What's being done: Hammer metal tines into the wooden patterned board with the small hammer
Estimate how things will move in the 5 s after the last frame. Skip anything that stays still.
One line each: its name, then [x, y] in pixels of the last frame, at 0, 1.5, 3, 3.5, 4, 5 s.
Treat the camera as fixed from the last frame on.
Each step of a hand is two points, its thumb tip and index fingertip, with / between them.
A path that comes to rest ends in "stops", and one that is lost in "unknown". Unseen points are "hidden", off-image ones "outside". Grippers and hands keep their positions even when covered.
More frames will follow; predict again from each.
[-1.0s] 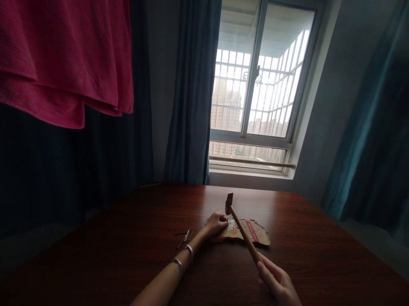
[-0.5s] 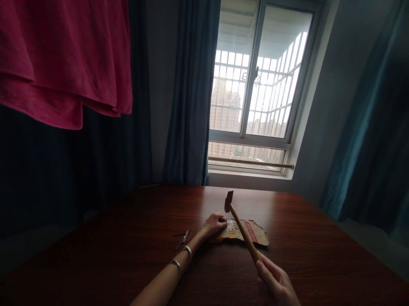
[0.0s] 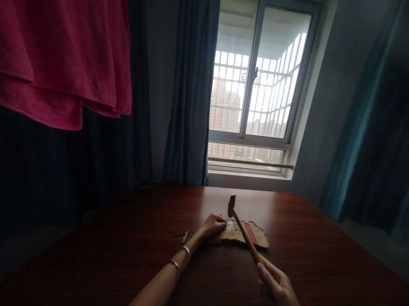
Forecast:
small wooden-handled hammer: [245, 234] [241, 237] hidden hidden [298, 259] [298, 259]
left hand: [226, 224]/[227, 226] [227, 224]/[226, 226] [226, 225]/[227, 225] [226, 225]/[227, 225] [226, 225]/[227, 226] [191, 230]/[194, 230]

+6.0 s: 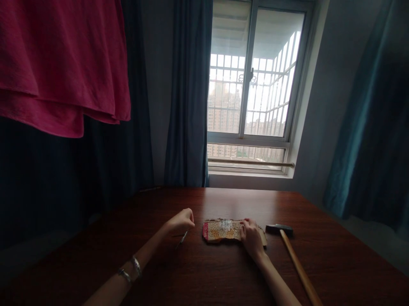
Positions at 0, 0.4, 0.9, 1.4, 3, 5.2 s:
thin metal nail: [194, 227] [219, 222] [229, 228] [229, 216] [227, 222] [227, 221]
left hand: [192, 228]/[192, 228] [221, 223]/[219, 224] [229, 229]/[228, 230] [218, 220]/[223, 210] [227, 223]/[227, 222] [228, 223]/[227, 222]
right hand: [244, 228]/[240, 226] [229, 229]/[226, 227] [231, 227]/[229, 228] [230, 215]/[229, 217] [229, 223]/[226, 225] unknown

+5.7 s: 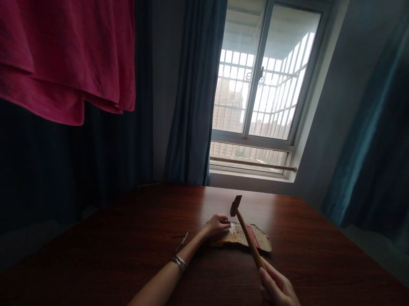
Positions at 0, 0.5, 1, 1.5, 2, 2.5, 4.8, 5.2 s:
small wooden-handled hammer: [249, 238] [246, 244] [248, 236] [247, 240] [247, 239] [246, 241] hidden [298, 266]

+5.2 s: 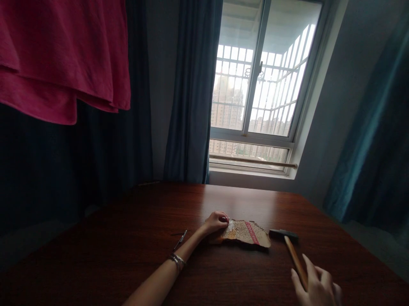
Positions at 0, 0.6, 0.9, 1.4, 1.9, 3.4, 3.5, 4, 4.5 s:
thin metal nail: hidden hidden hidden hidden [179, 231] [230, 218] [232, 216] [234, 218] [231, 221]
left hand: [227, 224]/[229, 224] [226, 225]/[230, 222] [215, 213]/[221, 209] [179, 230]/[181, 229] [174, 233]/[176, 234] [230, 221]/[230, 223] [228, 217]/[227, 217] [225, 220]/[230, 209] [228, 223]/[231, 215]
right hand: [295, 272]/[299, 259] [239, 223]/[235, 220] [238, 225]/[235, 224] [238, 225]/[235, 224] [239, 225]/[235, 224] [233, 219]/[230, 221] [235, 216]/[232, 218] [236, 217]/[233, 218] [234, 220]/[231, 220]

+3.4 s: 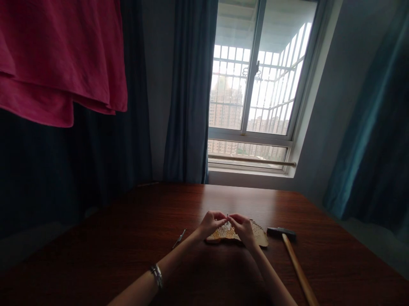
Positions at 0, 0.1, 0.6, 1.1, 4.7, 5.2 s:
small wooden-handled hammer: [296, 262] [296, 262] [296, 262] [296, 262] hidden [250, 237]
left hand: [228, 220]/[227, 221] [225, 216]/[225, 216] [223, 219]/[228, 208] [226, 222]/[230, 214] [229, 222]/[229, 222] [229, 222]/[229, 223]

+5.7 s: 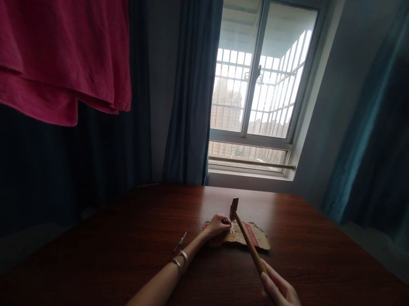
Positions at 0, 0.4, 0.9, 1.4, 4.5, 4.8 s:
small wooden-handled hammer: [250, 243] [251, 242] [250, 242] [251, 243] hidden [302, 264]

